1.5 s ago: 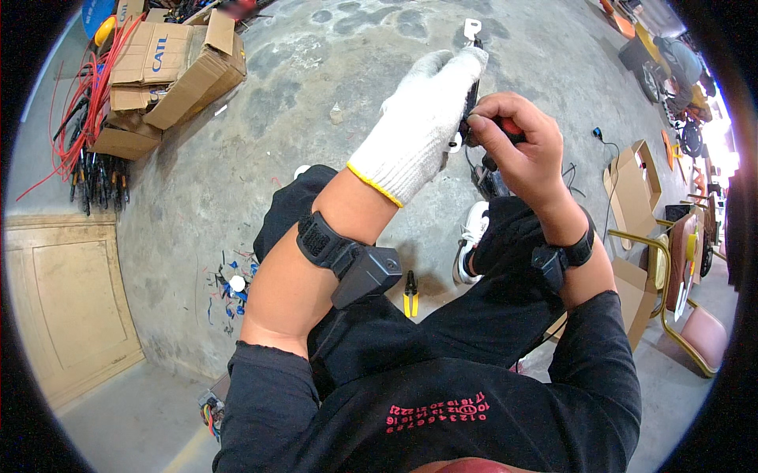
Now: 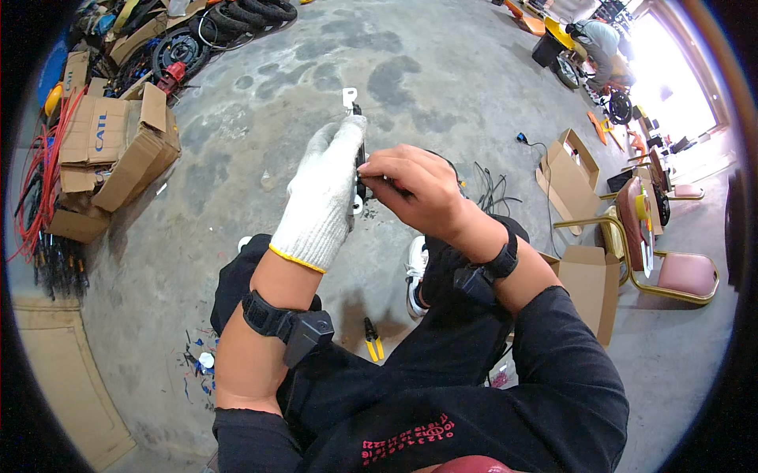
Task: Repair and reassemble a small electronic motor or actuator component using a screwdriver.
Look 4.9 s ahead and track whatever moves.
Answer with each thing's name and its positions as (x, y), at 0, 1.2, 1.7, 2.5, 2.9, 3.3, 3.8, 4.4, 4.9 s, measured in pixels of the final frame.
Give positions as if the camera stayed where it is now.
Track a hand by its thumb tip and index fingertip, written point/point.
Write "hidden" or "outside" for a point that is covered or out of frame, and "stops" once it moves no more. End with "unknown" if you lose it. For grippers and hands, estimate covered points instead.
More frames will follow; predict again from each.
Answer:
black and silver oval electronic unit with cable: (358, 151) (373, 112) (349, 107) (358, 168) (348, 143) (349, 110) (362, 114) (350, 118) (349, 117)
screwdriver with black and red handle: (400, 192) (408, 225) (401, 217) (401, 184) (400, 214) (398, 232) (407, 229) (405, 227) (413, 227)
left hand: (352, 123)/(358, 134) (396, 140)/(325, 72) (380, 134)/(334, 104) (356, 135)/(361, 158) (345, 118)/(334, 126) (376, 124)/(310, 84) (388, 138)/(321, 83) (373, 129)/(314, 99) (364, 127)/(312, 107)
right hand: (371, 184)/(368, 169) (373, 170)/(361, 156) (374, 173)/(384, 158) (370, 183)/(381, 177) (363, 179)/(371, 165) (363, 170)/(364, 165) (367, 177)/(369, 170) (363, 182)/(377, 171) (364, 185)/(372, 178)

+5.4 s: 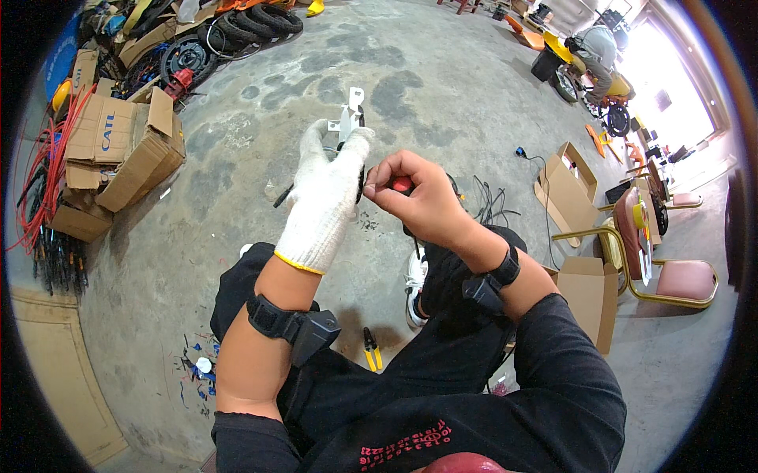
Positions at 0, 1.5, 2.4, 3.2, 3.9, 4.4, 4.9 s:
black and silver oval electronic unit with cable: (354, 137) (358, 169) (339, 149) (269, 199) (247, 136) (339, 154) (294, 177)
screwdriver with black and red handle: (406, 195) (398, 198) (424, 192) (388, 297) (401, 263) (412, 233) (399, 190)
left hand: (364, 129)/(330, 126) (355, 138)/(359, 162) (334, 122)/(348, 151) (258, 162)/(275, 177) (271, 156)/(281, 166) (317, 115)/(341, 128) (271, 145)/(313, 160)
right hand: (368, 192)/(375, 184) (369, 199)/(367, 182) (404, 154)/(406, 150) (389, 263)/(389, 269) (398, 235)/(398, 239) (425, 199)/(422, 204) (421, 162)/(422, 147)

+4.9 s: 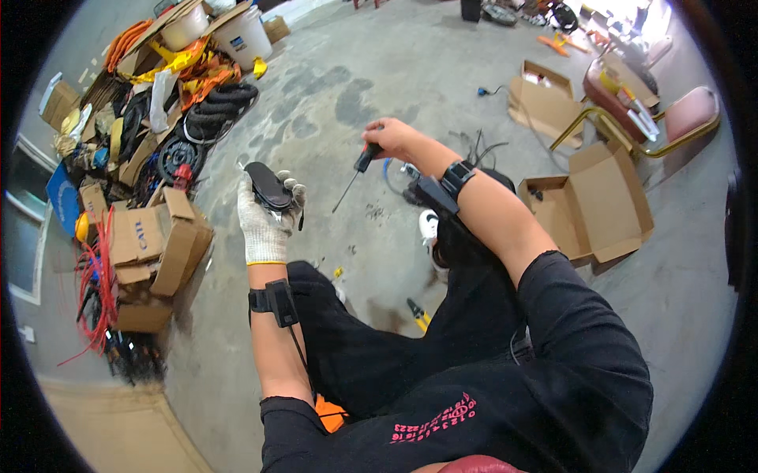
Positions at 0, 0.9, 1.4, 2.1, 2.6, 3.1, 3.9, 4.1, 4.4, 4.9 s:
black and silver oval electronic unit with cable: (269, 188) (265, 221) (261, 220) (259, 236) (267, 214) (259, 177) (267, 173) (264, 178) (268, 194) (290, 177)
screwdriver with black and red handle: (360, 168) (360, 171) (359, 172) (376, 185) (385, 193) (378, 184) (393, 157) (345, 145) (331, 143) (336, 139)
left hand: (247, 175)/(276, 172) (253, 207)/(270, 213) (252, 211)/(265, 219) (246, 229)/(268, 230) (248, 203)/(271, 198) (225, 169)/(260, 152) (239, 167)/(268, 159) (235, 168)/(269, 163) (244, 183)/(272, 178) (269, 161)/(291, 149)
right hand: (362, 139)/(362, 129) (365, 189)/(351, 181) (365, 186)/(344, 179) (380, 190)/(368, 180) (365, 181)/(358, 170) (349, 138)/(353, 140) (394, 132)/(392, 141) (360, 117)/(360, 127) (336, 117)/(337, 127) (351, 106)/(354, 115)

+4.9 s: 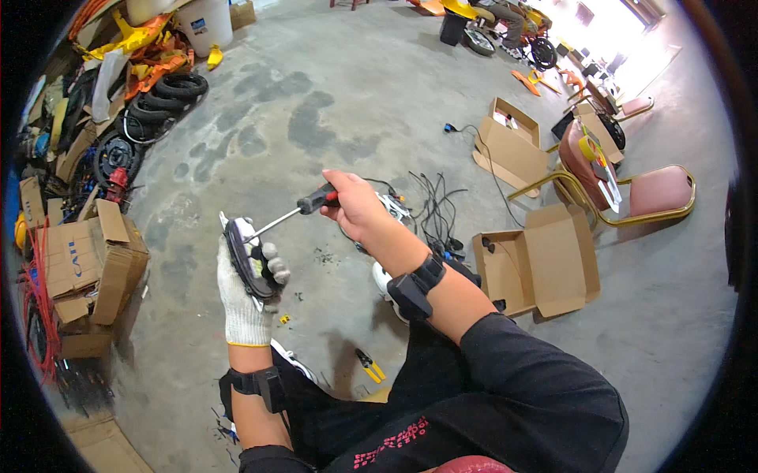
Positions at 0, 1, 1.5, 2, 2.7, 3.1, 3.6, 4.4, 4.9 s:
screwdriver with black and red handle: (303, 207) (303, 217) (306, 223) (297, 224) stops
left hand: (223, 235)/(251, 222) (218, 245)/(250, 254) (219, 248)/(254, 257) (219, 241)/(257, 253) (223, 243)/(251, 232) (216, 247)/(256, 251) stops
right hand: (328, 168)/(328, 176) (328, 175)/(334, 174) (332, 183)/(339, 185) (321, 195)/(326, 188) (327, 177)/(335, 175) (318, 180)/(326, 178) (319, 179)/(327, 178) (326, 178)/(332, 178) (332, 172)/(327, 175)

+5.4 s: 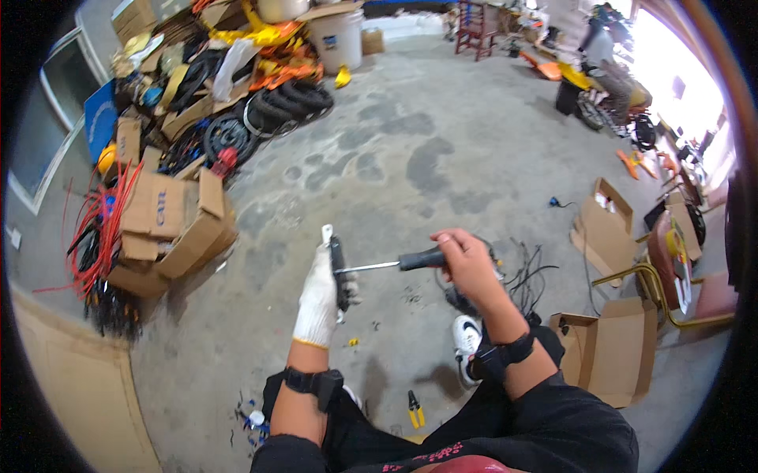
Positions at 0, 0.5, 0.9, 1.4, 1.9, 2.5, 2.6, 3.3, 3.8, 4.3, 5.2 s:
right hand: (441, 238)/(433, 242) (439, 243)/(438, 250) (443, 247)/(444, 235) (445, 238)/(441, 236) (443, 236)/(437, 237) (435, 246)/(436, 237) (443, 239)/(440, 225) (435, 242)/(436, 231) (448, 239)/(445, 215) (445, 232)/(439, 220) (445, 237)/(439, 228)

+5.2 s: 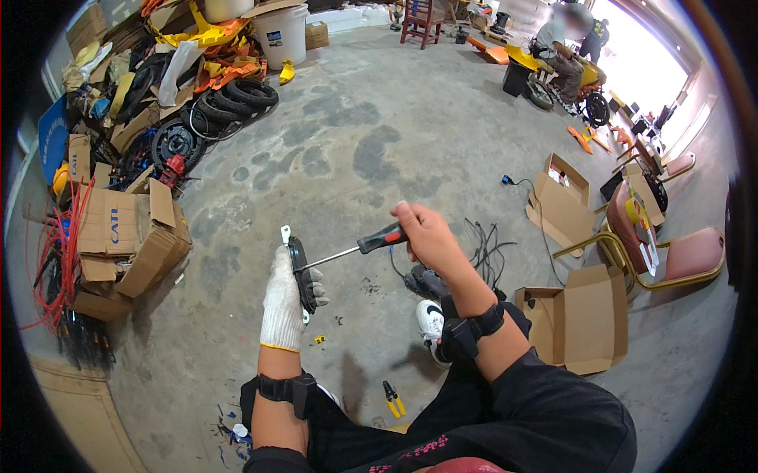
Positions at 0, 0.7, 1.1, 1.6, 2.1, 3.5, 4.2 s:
screwdriver with black and red handle: (365, 245) (364, 243) (365, 243) (366, 244) (366, 242) (368, 242) (378, 237)
right hand: (397, 223)/(391, 215) (403, 214)/(396, 199) (400, 213)/(395, 199) (392, 226)/(392, 215) (396, 215)/(393, 207) (404, 212)/(399, 205) (411, 209)/(411, 194)

